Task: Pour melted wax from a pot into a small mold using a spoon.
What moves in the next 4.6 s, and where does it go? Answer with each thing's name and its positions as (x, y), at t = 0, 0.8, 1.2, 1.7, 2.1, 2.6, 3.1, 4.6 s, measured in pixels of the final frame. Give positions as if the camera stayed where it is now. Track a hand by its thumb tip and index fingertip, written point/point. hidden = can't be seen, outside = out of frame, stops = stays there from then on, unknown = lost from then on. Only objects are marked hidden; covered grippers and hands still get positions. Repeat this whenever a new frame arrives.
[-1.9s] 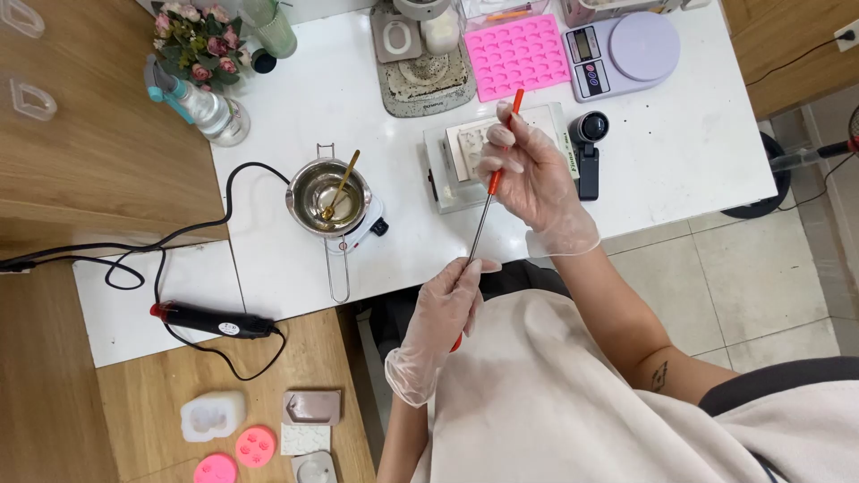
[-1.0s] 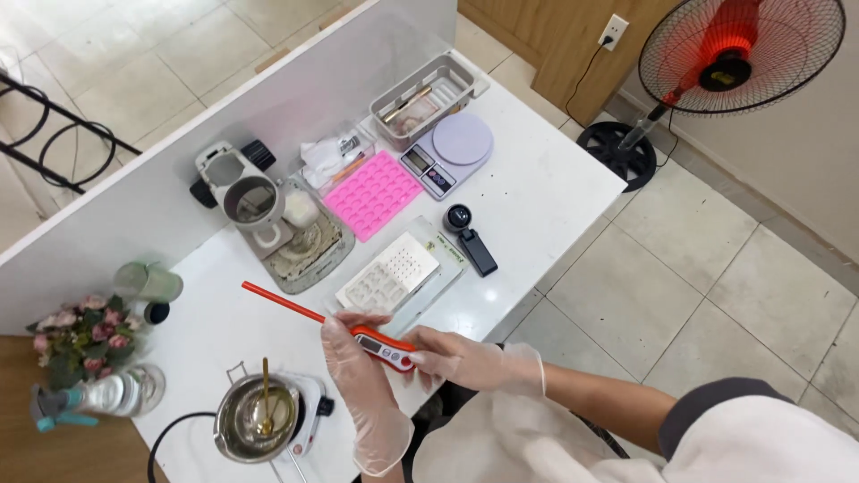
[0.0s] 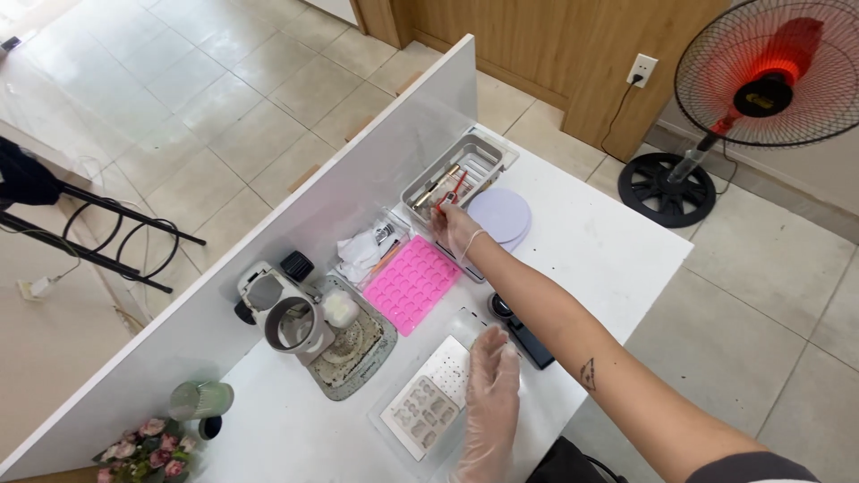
red digital probe thermometer: (448, 196) (586, 224) (586, 224) (586, 224) (586, 224) (586, 224) hidden hidden
stainless steel melting pot: outside outside outside outside (355, 457) outside outside outside
long gold spoon: outside outside outside outside (364, 436) outside outside outside
left hand: (509, 357)/(497, 328) (495, 389)/(479, 357) outside/(503, 459) outside outside outside outside outside
right hand: (439, 208)/(434, 209) (451, 210)/(450, 216) (534, 286)/(515, 278) (437, 401)/(434, 378) (373, 389)/(376, 379) outside outside outside

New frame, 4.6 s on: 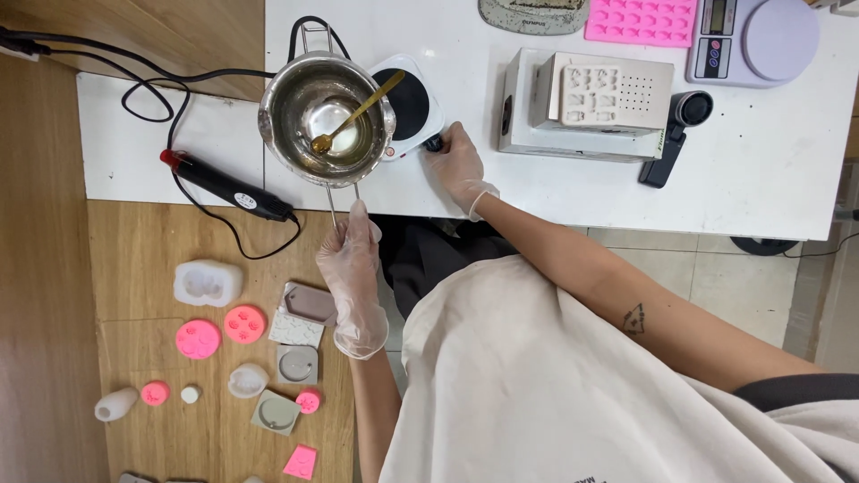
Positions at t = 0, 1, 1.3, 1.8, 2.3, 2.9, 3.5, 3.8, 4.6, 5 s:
stainless steel melting pot: (326, 119) (386, 112) (452, 101) (554, 112) (593, 87) (607, 77) (613, 77) (589, 82) (584, 88) (581, 88)
long gold spoon: (358, 111) (410, 109) (474, 104) (578, 122) (673, 101) (678, 94) (729, 91) (731, 98) (706, 105) (714, 104)
left hand: (356, 205)/(369, 237) (396, 194)/(403, 224) (436, 191)/(436, 224) (483, 211)/(480, 241) (508, 199)/(504, 227) (518, 193)/(515, 217) (520, 182)/(518, 209) (508, 180)/(507, 207) stops
right hand: (421, 153)/(443, 146) (433, 162)/(450, 150) (516, 141)/(526, 104) (549, 156)/(537, 141) (657, 135)/(612, 142) (672, 119)/(630, 129) (716, 111)/(668, 120) (725, 116)/(679, 123) (709, 122)/(670, 127) (703, 125)/(667, 129)

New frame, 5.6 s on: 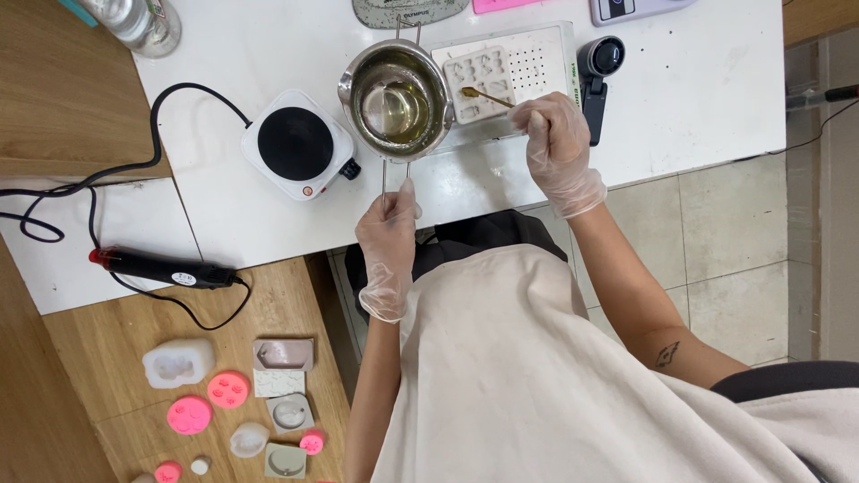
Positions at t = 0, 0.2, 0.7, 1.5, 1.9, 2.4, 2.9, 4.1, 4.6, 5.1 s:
stainless steel melting pot: (397, 99) (397, 98) (410, 97) (418, 93) (413, 93) (395, 94) (395, 96) (400, 95) (404, 99) (411, 101)
long gold spoon: (497, 99) (514, 86) (472, 104) (465, 109) (479, 96) (514, 83) (509, 87) (460, 106) (449, 131) (453, 129)
left hand: (408, 181)/(417, 212) (409, 187)/(419, 213) (420, 192)/(422, 215) (427, 191)/(428, 213) (424, 189)/(427, 212) (409, 184)/(419, 210) (409, 186)/(417, 213) stops
right hand: (535, 105)/(516, 119) (583, 78)/(554, 90) (533, 88)/(507, 102) (529, 78)/(504, 96) (552, 64)/(520, 88) (591, 57)/(556, 76) (568, 74)/(542, 92) (501, 94)/(482, 119) (485, 107)/(473, 137) (483, 112)/(479, 138)

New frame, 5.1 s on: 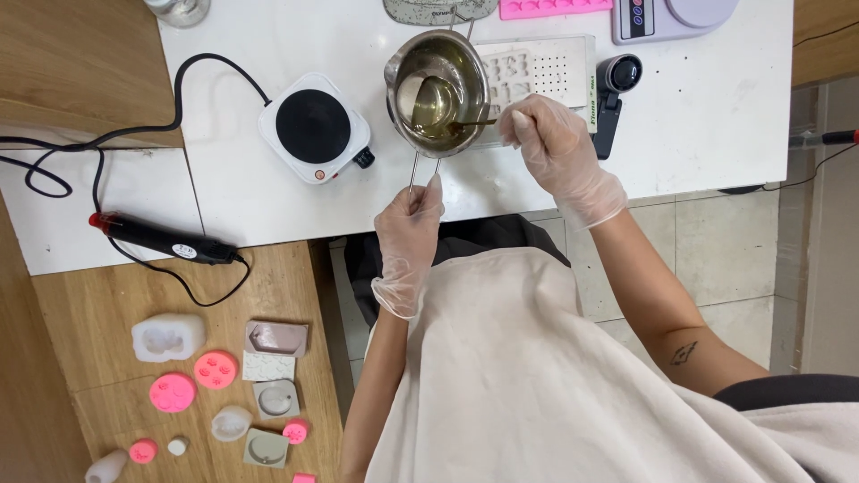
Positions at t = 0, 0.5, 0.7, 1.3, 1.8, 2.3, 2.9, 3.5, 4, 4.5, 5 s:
stainless steel melting pot: (438, 93) (442, 98) (444, 99) (444, 100) (447, 102) (450, 101) (445, 104) (433, 102) (427, 111) (423, 115) (436, 94)
long gold spoon: (481, 122) (488, 119) (489, 128) (486, 132) (488, 124) (492, 94) (476, 117) (468, 146) (468, 140) (465, 132) (500, 104)
left hand: (433, 180)/(438, 208) (439, 183)/(441, 211) (439, 183)/(441, 211) (437, 184)/(440, 211) (438, 185)/(441, 212) (444, 193)/(443, 214) (441, 196)/(437, 217) (430, 191)/(435, 219) (424, 202)/(430, 226) (425, 202)/(431, 226) (438, 190)/(438, 213)
right hand: (513, 108)/(504, 134) (519, 117)/(510, 134) (516, 121)/(512, 140) (518, 121)/(513, 143) (518, 117)/(513, 139) (529, 92)/(518, 101) (519, 87)/(507, 104) (489, 174)/(482, 168) (503, 161)/(488, 152) (518, 111)/(493, 128) (570, 82)/(543, 97)

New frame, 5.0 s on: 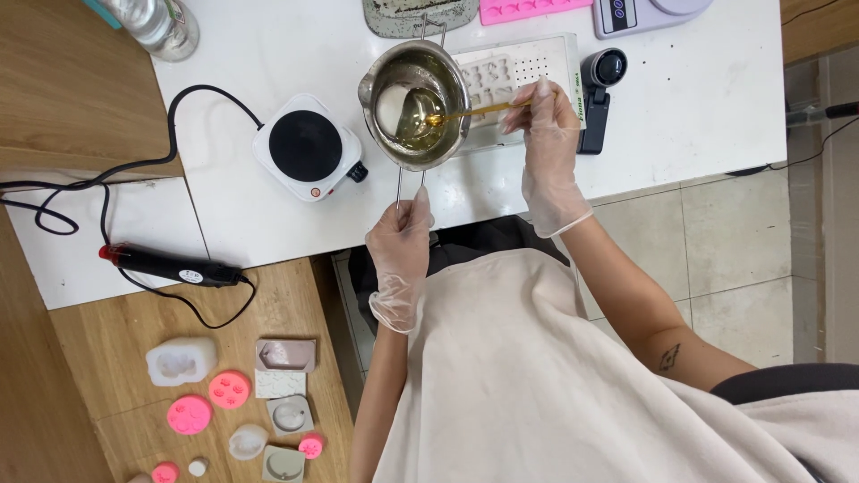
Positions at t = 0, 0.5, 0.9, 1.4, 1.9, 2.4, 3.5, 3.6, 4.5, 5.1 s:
stainless steel melting pot: (416, 105) (411, 88) (402, 92) (403, 95) (403, 96) (400, 98) (401, 102) (401, 101) (417, 98) (423, 97)
long gold spoon: (481, 110) (518, 85) (518, 90) (515, 90) (511, 93) (501, 100) (493, 109) (493, 108) (483, 102) (490, 98)
left hand: (425, 198)/(427, 221) (422, 180)/(428, 206) (415, 180)/(422, 206) (417, 183)/(422, 203) (416, 184)/(421, 207) (411, 179)/(420, 208) (410, 181)/(419, 210) (411, 181)/(419, 210) (426, 190)/(426, 217) (430, 188)/(427, 209)
right hand: (547, 84)/(522, 99) (591, 63)/(563, 79) (588, 69)/(560, 84) (580, 75)/(555, 86) (562, 83)/(542, 95) (533, 110)/(518, 120) (519, 120)/(509, 125) (521, 117)/(509, 124) (528, 83)/(512, 95) (557, 68)/(533, 87)

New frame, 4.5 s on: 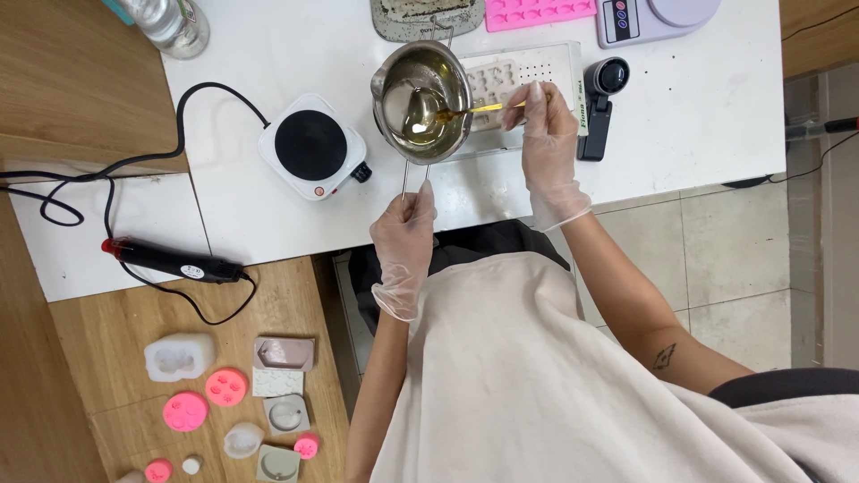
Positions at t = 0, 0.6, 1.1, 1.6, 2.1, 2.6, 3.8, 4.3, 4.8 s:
stainless steel melting pot: (423, 102) (428, 101) (416, 100) (418, 103) (417, 103) (425, 103) (453, 68) (435, 68) (435, 76)
long gold spoon: (487, 107) (494, 103) (523, 95) (523, 98) (522, 99) (510, 93) (551, 88) stops
left hand: (429, 192)/(428, 219) (433, 191)/(430, 211) (423, 188)/(424, 209) (424, 190)/(425, 213) (422, 190)/(424, 213) (431, 191)/(431, 213) (448, 164)/(444, 188) (434, 160)/(431, 188) (435, 167)/(432, 194)
right hand: (533, 89)/(516, 101) (561, 75)/(537, 93) (590, 74)/(563, 90) (582, 83)/(560, 95) (574, 86)/(555, 99) (578, 73)/(550, 88) (624, 68)/(590, 86) (623, 77)/(593, 90) (609, 85)/(585, 97)

